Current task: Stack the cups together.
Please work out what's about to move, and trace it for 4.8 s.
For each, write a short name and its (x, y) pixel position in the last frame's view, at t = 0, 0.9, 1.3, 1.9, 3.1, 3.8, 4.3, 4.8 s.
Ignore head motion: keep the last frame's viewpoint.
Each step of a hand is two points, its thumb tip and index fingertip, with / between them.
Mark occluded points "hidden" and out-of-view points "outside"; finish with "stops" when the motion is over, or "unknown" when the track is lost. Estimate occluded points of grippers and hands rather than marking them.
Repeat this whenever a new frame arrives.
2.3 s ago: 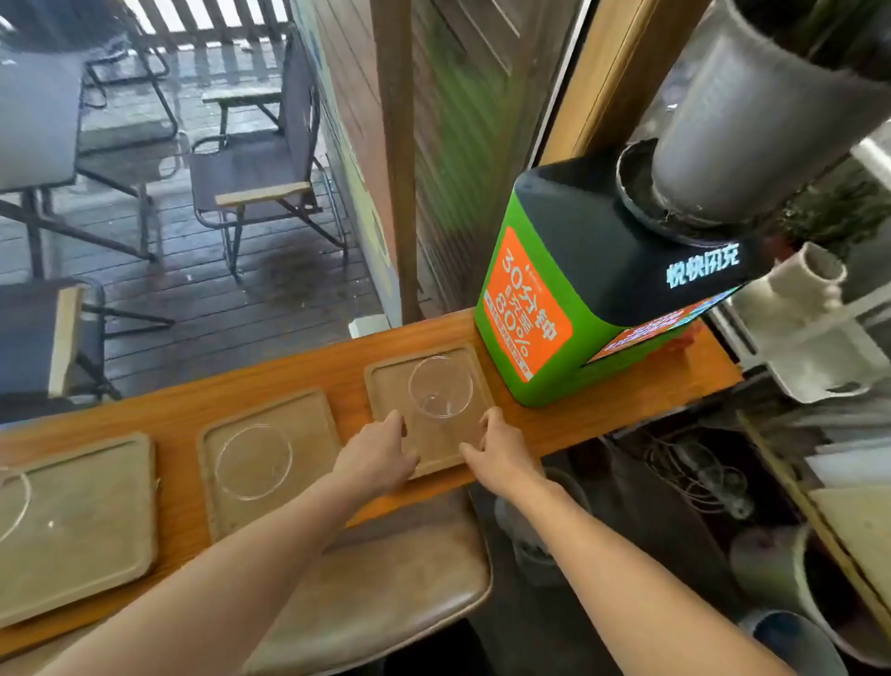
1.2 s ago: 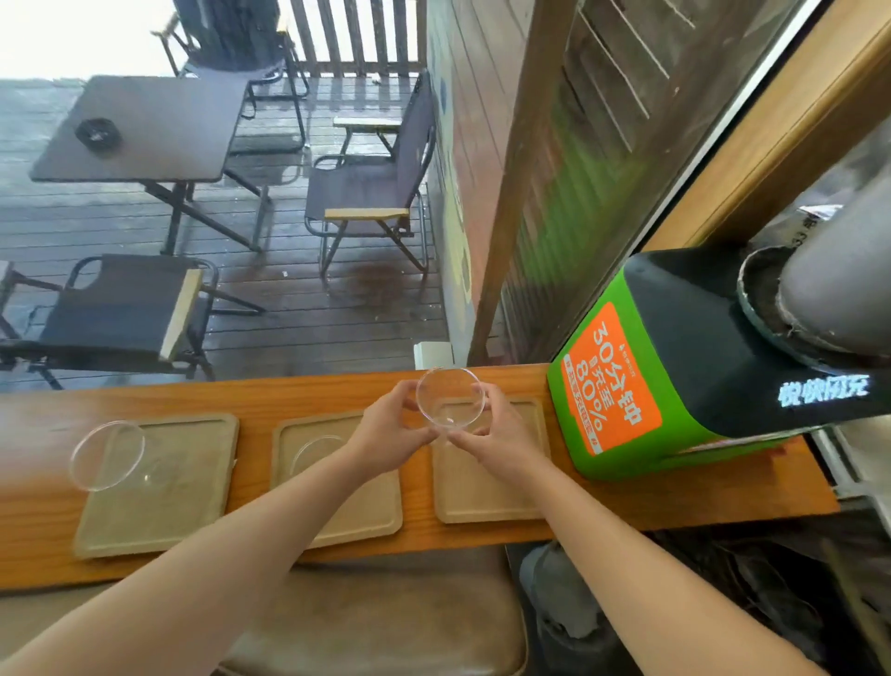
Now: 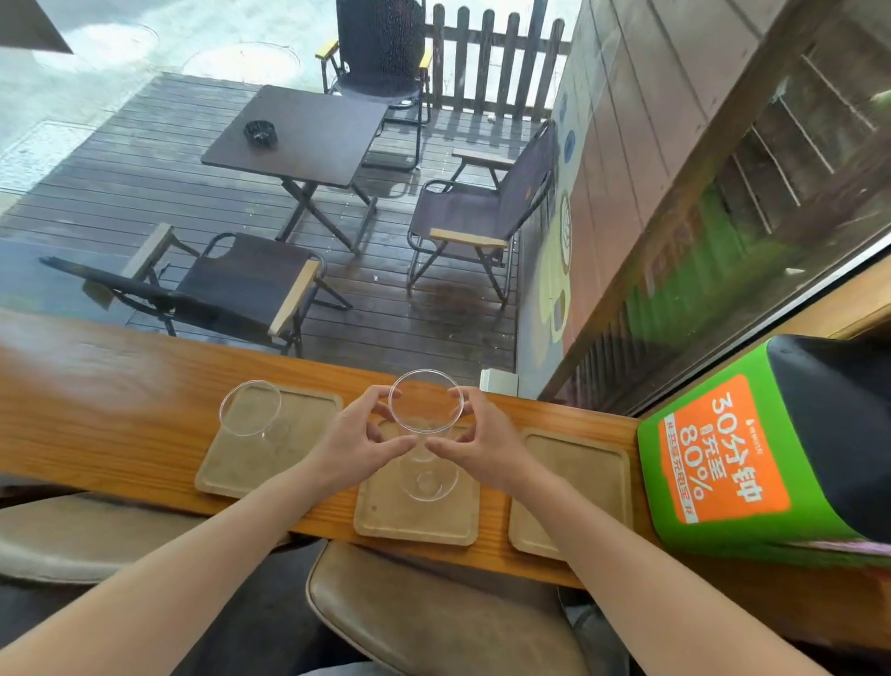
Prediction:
clear plastic cup: (425, 407) (428, 448) (428, 458) (428, 463) (425, 470) stops
left hand: (418, 437)/(404, 393) (424, 480)/(414, 437) (420, 486)/(413, 442) (416, 484)/(408, 442) (412, 489)/(406, 443) (345, 427)/(338, 407) (205, 397)/(204, 379) (211, 423)/(219, 395)
right hand: (421, 440)/(442, 390) (425, 481)/(444, 426) (429, 487)/(447, 429) (426, 493)/(442, 436) (431, 500)/(455, 438) (400, 430)/(408, 408) (255, 409)/(275, 382) (278, 437)/(298, 392)

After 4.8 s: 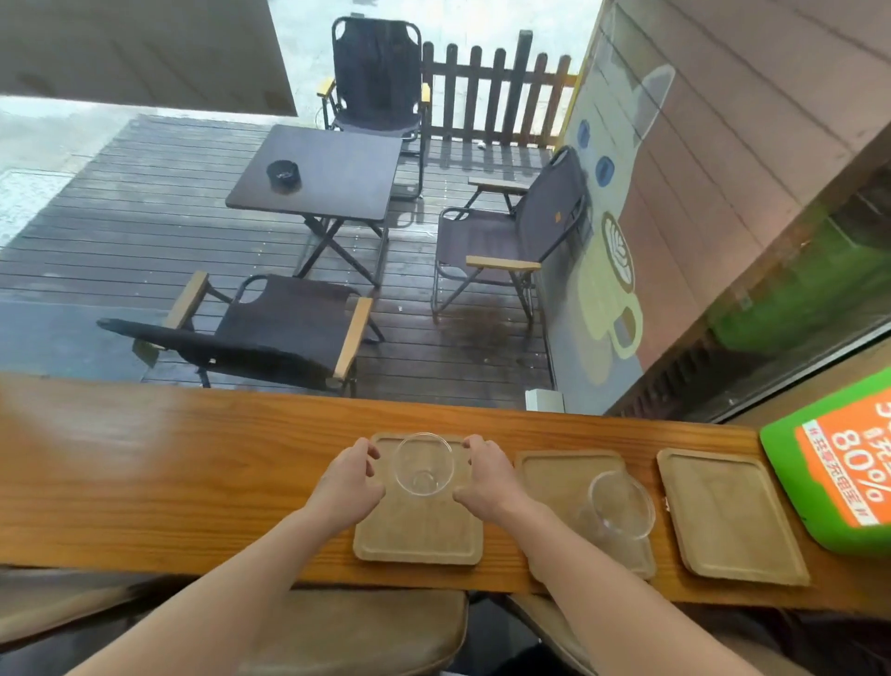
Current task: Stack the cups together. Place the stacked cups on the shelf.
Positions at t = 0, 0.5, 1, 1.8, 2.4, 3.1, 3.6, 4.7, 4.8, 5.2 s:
clear plastic cup: (617, 507) (617, 507) (617, 507) (617, 507) (617, 507) (617, 507) (612, 506) (632, 506) (664, 500) (797, 544)
clear plastic cup: (613, 512) (613, 512) (613, 512) (613, 512) (613, 512) (613, 512) (607, 509) (627, 510) (658, 505) (783, 547)
clear plastic cup: (423, 467) (423, 467) (455, 447) (625, 434) (659, 479) (625, 499) (615, 501) (637, 503) (668, 495) (811, 541)
left hand: (383, 484)/(381, 453) (396, 494)/(394, 436) (443, 476)/(437, 423) (610, 459)/(613, 410) (643, 501)/(643, 451) (613, 517)/(609, 466) (601, 522)/(603, 475) (639, 543)/(624, 486) (668, 544)/(649, 485) (801, 606)/(800, 541)
right hand: (459, 491)/(461, 440) (431, 493)/(443, 448) (455, 476)/(475, 431) (612, 458)/(653, 423) (652, 507)/(688, 472) (634, 532)/(652, 495) (626, 537)/(637, 497) (638, 540)/(634, 487) (666, 540)/(661, 486) (765, 578)/(812, 533)

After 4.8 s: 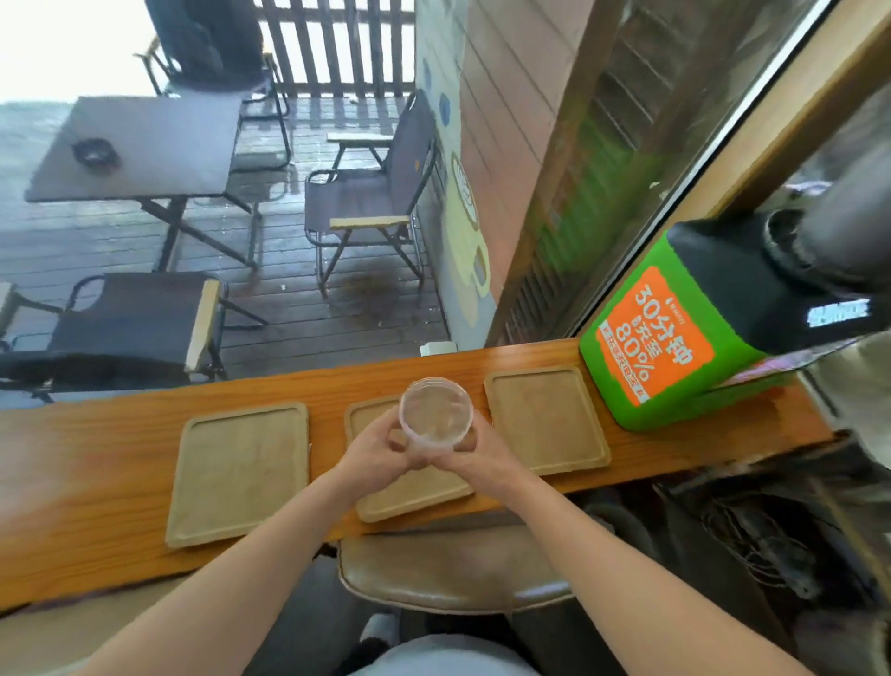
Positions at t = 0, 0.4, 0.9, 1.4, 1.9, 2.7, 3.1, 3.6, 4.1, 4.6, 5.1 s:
clear plastic cup: (436, 418) (506, 435) (719, 550) outside outside outside outside outside outside outside outside
clear plastic cup: (436, 424) (502, 440) (702, 556) outside outside outside outside outside outside outside outside
clear plastic cup: (436, 413) (511, 427) (731, 538) outside outside outside outside outside outside outside outside
left hand: (439, 458)/(429, 407) (496, 488)/(505, 430) (695, 602)/(705, 539) outside outside outside outside outside outside outside outside
right hand: (413, 455)/(433, 405) (472, 470)/(521, 420) (695, 589)/(776, 542) outside outside outside outside outside outside outside outside

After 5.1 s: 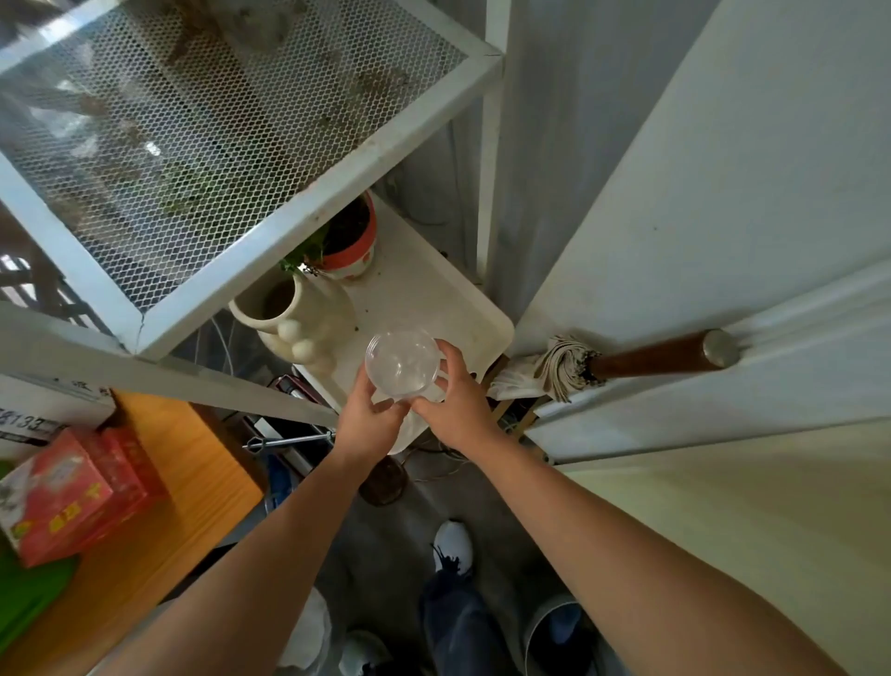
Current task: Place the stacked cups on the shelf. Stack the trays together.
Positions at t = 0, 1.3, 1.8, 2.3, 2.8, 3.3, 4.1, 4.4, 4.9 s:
left hand: (410, 401)/(383, 354) outside outside outside outside outside outside outside outside
right hand: (410, 400)/(433, 342) outside outside outside outside outside outside outside outside

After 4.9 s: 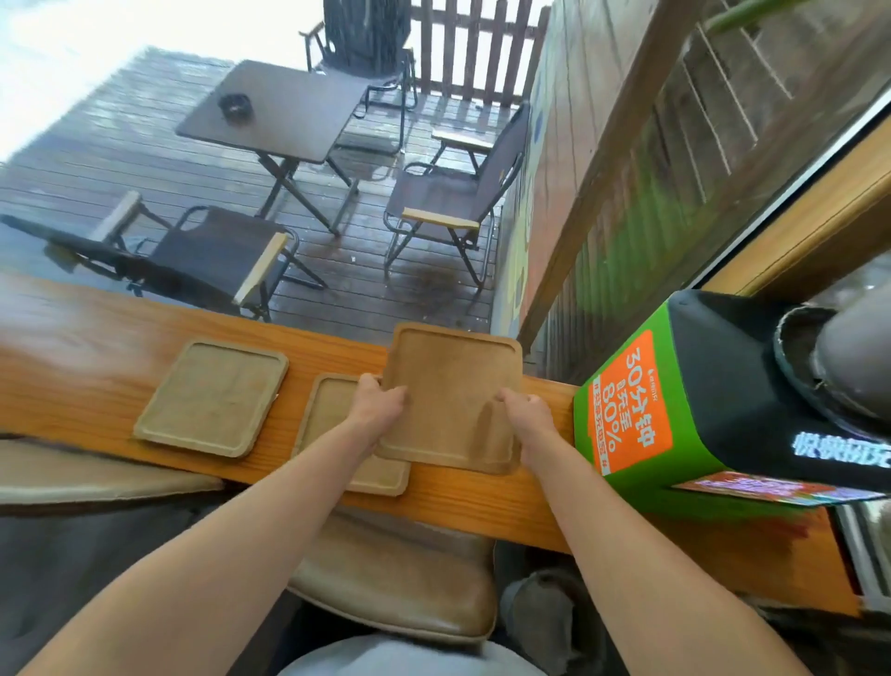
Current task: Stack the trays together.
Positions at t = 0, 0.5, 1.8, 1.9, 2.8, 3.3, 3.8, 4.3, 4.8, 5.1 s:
square wooden tray: (451, 396) (373, 348) (216, 381) (214, 386) (199, 390) stops
square wooden tray: (348, 435) (348, 435) (348, 435) (348, 435) (348, 435) (348, 435) (357, 429) (356, 405) (310, 336) (250, 315)
left hand: (404, 384)/(388, 386) (315, 338)/(308, 337) (153, 376)/(161, 373) (154, 381)/(161, 379) (217, 346)/(215, 335) (303, 394)/(293, 379) (324, 426)/(300, 416) (326, 385)/(301, 378) (267, 318)/(253, 312) (206, 298)/(195, 293)
right hand: (496, 391)/(508, 401) (417, 338)/(438, 351) (231, 377)/(275, 392) (231, 379)/(277, 395) (292, 367)/(294, 372) (387, 409)/(392, 413) (386, 432)/(420, 436) (389, 402)/(408, 412) (342, 336)/(366, 344) (280, 317)/(302, 322)

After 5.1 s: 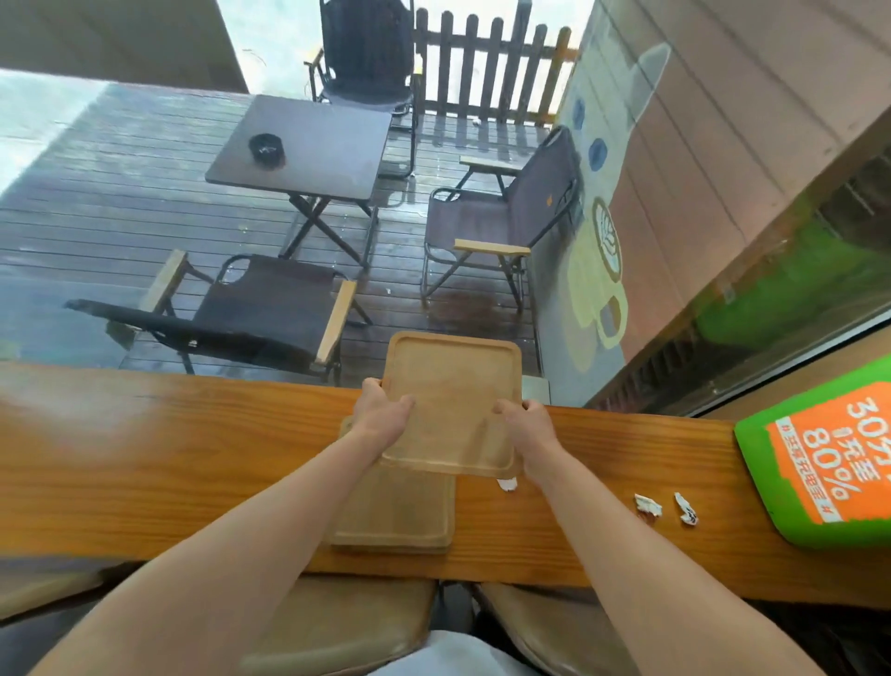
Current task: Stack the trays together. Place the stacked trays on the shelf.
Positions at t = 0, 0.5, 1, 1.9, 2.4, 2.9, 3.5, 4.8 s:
square wooden tray: (400, 499) (400, 499) (400, 499) (400, 499) (381, 541) (388, 514) (430, 561) outside
square wooden tray: (451, 404) (402, 445) (393, 474) (390, 474) (390, 475) (396, 446) (454, 476) outside
square wooden tray: (393, 549) (393, 549) (393, 549) (393, 549) (383, 553) (389, 523) (429, 570) outside
left hand: (412, 394)/(386, 386) (359, 434)/(348, 433) (352, 467)/(337, 471) (341, 475)/(335, 494) (352, 468)/(324, 493) (358, 448)/(345, 464) (415, 439)/(406, 465) outside
right hand: (493, 405)/(505, 404) (446, 444)/(459, 446) (434, 476)/(455, 474) (431, 484)/(461, 493) (415, 490)/(455, 504) (424, 464)/(445, 468) (486, 505)/(492, 504) unknown

